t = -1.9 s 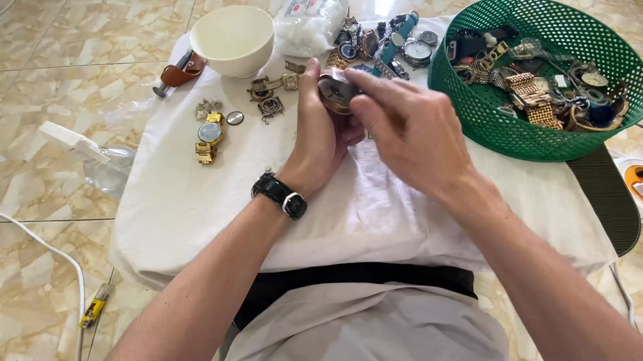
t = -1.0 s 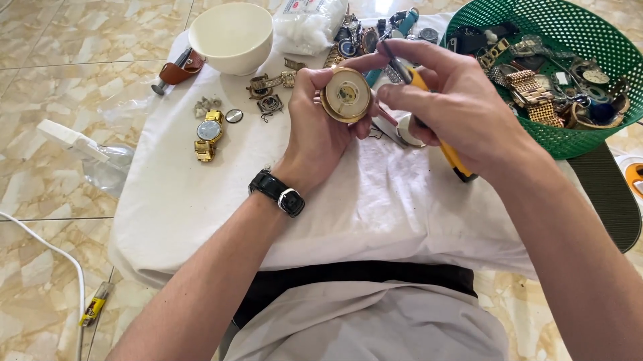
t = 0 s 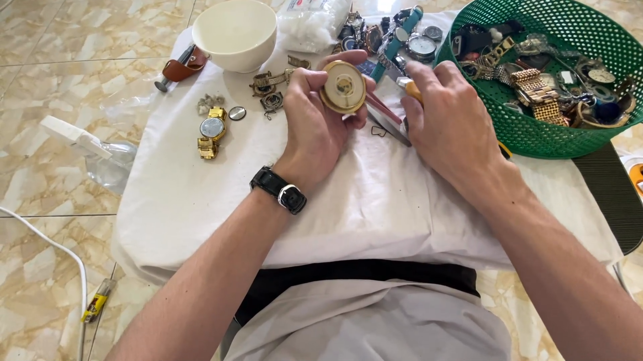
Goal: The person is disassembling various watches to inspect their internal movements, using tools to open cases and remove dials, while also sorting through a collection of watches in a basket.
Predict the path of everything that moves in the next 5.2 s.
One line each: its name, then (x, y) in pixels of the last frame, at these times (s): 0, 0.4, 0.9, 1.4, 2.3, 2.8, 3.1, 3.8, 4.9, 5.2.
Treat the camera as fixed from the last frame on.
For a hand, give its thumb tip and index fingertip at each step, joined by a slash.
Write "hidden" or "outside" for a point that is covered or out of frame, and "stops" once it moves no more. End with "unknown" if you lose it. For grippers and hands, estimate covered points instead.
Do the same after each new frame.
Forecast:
round gold watch case: (343, 87) (344, 82) (337, 86) (332, 87) (333, 84) (337, 83) (342, 87) (353, 86) (321, 91) (323, 95)
yellow utility knife: (415, 92) (484, 145) stops
metal tweezers: (390, 126) (390, 126) (390, 126) (373, 115) (395, 84) (397, 84) (396, 91) (408, 88) (379, 115) (371, 115)
white Roman numeral dial with brass back: hidden hidden hidden hidden hidden hidden hidden (353, 86) (317, 92) (319, 95)
left hand: (323, 74)/(361, 51) (327, 74)/(355, 56) (321, 69)/(345, 65) (314, 86)/(331, 63) (328, 97)/(333, 60) (332, 95)/(320, 71) (310, 66)/(326, 77) (337, 87)/(339, 68) (302, 28)/(358, 50) (301, 31)/(365, 49)
right hand: (409, 98)/(410, 62) (376, 114)/(388, 102) (383, 122)/(383, 113) (384, 121)/(390, 113) (401, 97)/(406, 93) (400, 96)/(404, 89) (387, 107)/(396, 93) (408, 92)/(404, 72) (376, 124)/(371, 98) (378, 125)/(369, 105)

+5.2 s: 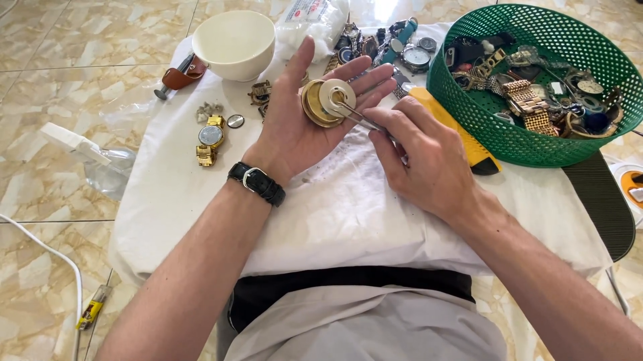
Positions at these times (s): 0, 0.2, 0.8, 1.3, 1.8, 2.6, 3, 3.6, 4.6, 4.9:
metal tweezers: (370, 123) (371, 123) (393, 101) (406, 88) (398, 99) (387, 109) (382, 112) (358, 128) (361, 134) (368, 129)
white plastic spacer ring: (338, 98) (340, 101) (361, 77) (353, 106) (350, 102) (343, 97) (343, 98) (320, 107) stops
left hand: (302, 42)/(363, 60) (309, 43)/(371, 61) (309, 44)/(364, 62) (309, 44)/(355, 68) (306, 49)/(350, 65) (297, 52)/(337, 60) (298, 54)/(336, 60) (308, 53)/(343, 66) (302, 49)/(356, 61) (304, 53)/(357, 60)
right hand: (376, 133)/(368, 113) (378, 133)/(372, 117) (404, 115)/(394, 105) (413, 104)/(407, 95) (408, 112)/(398, 106) (395, 118)/(390, 107) (398, 123)/(391, 113) (369, 135)/(361, 121) (365, 145)/(359, 126) (372, 136)/(369, 118)

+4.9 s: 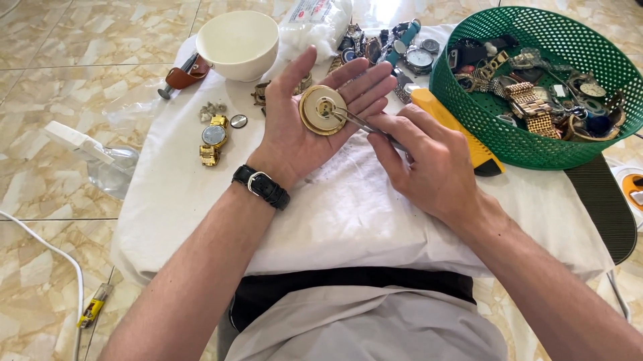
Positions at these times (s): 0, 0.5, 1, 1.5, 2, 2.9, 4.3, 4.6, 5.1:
round gold watch case: (323, 110) (320, 108) (319, 109) (315, 107) (320, 107) (338, 107) (369, 111) (377, 103) (339, 83)
metal tweezers: (372, 129) (376, 131) (377, 132) (370, 161) (388, 132) (424, 94) (405, 103) (414, 96) (418, 94)
white plastic spacer ring: (325, 108) (331, 110) (346, 134) (352, 160) (360, 125) (398, 104) (371, 110) (378, 102) (341, 83)
white Roman numeral dial with brass back: hidden hidden (319, 109) (315, 107) (320, 107) (338, 107) hidden hidden hidden
left hand: (307, 53)/(360, 60) (308, 53)/(356, 56) (310, 60)/(347, 65) (299, 59)/(335, 58) (311, 75)/(336, 70) (328, 70)/(337, 83) (367, 111)/(376, 67) (373, 101)/(382, 81) (336, 79)/(333, 63)
right hand: (375, 137)/(372, 119) (372, 136)/(369, 119) (373, 134)/(369, 121) (352, 174)/(347, 156) (377, 140)/(379, 134) (418, 111)/(417, 107) (389, 119)/(403, 107) (400, 110)/(411, 102) (409, 95)/(403, 81)

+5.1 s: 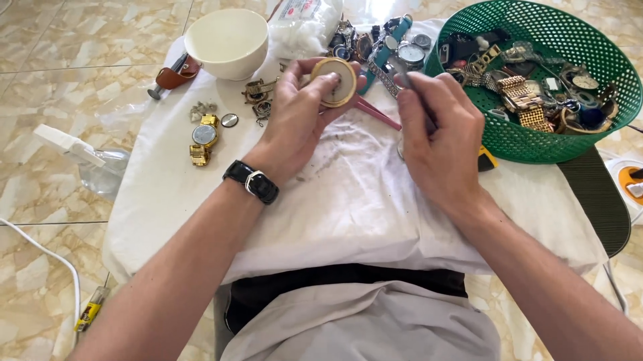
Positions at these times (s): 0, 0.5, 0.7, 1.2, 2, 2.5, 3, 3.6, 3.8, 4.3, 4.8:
round gold watch case: (334, 82) (324, 80) (330, 83) (363, 107) (352, 92) (347, 96) (361, 103) (363, 115) (359, 111) (330, 88) (332, 95)
metal tweezers: (412, 92) (387, 115) (398, 105) (400, 111) (387, 118) (393, 120) (408, 110) (405, 112) (401, 112) (427, 97) (410, 112)
white plastic spacer ring: (334, 82) (319, 81) (324, 84) (367, 149) (368, 142) stops
white Roman numeral dial with brass back: hidden hidden hidden (363, 106) (352, 90) (347, 96) (360, 103) (363, 119) (362, 114) (386, 107) (373, 120)
left hand: (330, 78)/(327, 62) (311, 76)/(321, 52) (315, 78)/(322, 63) (352, 115)/(372, 86) (347, 102)/(348, 59) (334, 98)/(330, 56) (345, 102)/(346, 62) (367, 115)/(372, 88) (375, 135)/(368, 88) (304, 58)/(358, 88) (300, 58)/(367, 91)
right hand: (402, 94)/(397, 80) (390, 123)/(385, 110) (392, 112)/(395, 97) (376, 120)/(377, 111) (371, 126)/(374, 115) (382, 124)/(377, 111) (388, 118)/(370, 100) (384, 112)/(371, 89) (382, 117)/(378, 89) (402, 102)/(397, 95) (387, 122)/(388, 109)

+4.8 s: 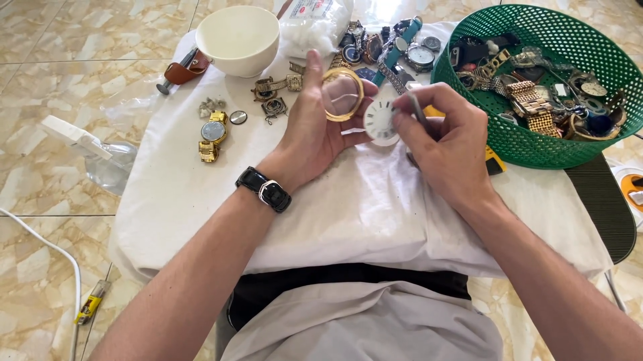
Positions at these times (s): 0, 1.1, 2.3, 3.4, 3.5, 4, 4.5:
round gold watch case: (341, 94) (367, 87) (361, 87) (385, 92) (385, 91) (374, 79) (372, 83)
metal tweezers: (419, 112) (408, 100) (416, 99) (420, 102) (420, 102) (401, 101) (399, 96)
white Roman numeral dial with brass back: (382, 119) (373, 132) stops
left hand: (310, 56)/(376, 91) (354, 70)/(381, 84) (340, 75)/(375, 69) (367, 103)/(381, 69) (366, 101)/(380, 69) (354, 84)/(371, 62) (381, 115)/(369, 54)
right hand: (396, 122)/(397, 109) (400, 107)/(395, 91) (404, 106)/(400, 94) (405, 105)/(397, 85) (404, 104)/(396, 86) (394, 113)/(378, 115) (394, 110)/(391, 136)

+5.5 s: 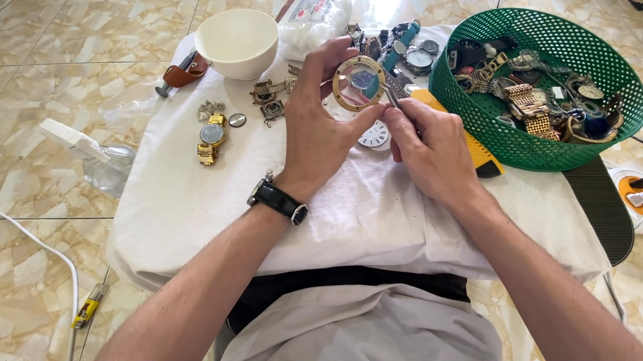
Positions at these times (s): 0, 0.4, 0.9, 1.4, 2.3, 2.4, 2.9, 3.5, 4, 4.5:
round gold watch case: (359, 83) (360, 84) (370, 85) (359, 96) (369, 120) (368, 121) (370, 125) (356, 109) (351, 100) (350, 103)
metal tweezers: (393, 100) (392, 101) (402, 94) (404, 104) (398, 129) (395, 127) (401, 125) (399, 126) (394, 119) (387, 117)
left hand: (381, 114)/(349, 43) (382, 112)/(353, 45) (363, 79)/(370, 68) (358, 97)/(354, 65) (375, 118)/(374, 92) (373, 120)/(374, 101) (376, 124)/(374, 107) (361, 103)/(355, 89) (351, 117)/(347, 69) (362, 122)/(344, 67)
right hand: (389, 112)/(383, 130) (388, 116)/(381, 129) (396, 109)/(391, 120) (396, 112)/(400, 101) (379, 129)/(393, 126) (383, 133)/(394, 126) (389, 135)/(397, 129) (383, 126)/(392, 121) (379, 117)/(379, 111) (384, 122)/(387, 113)

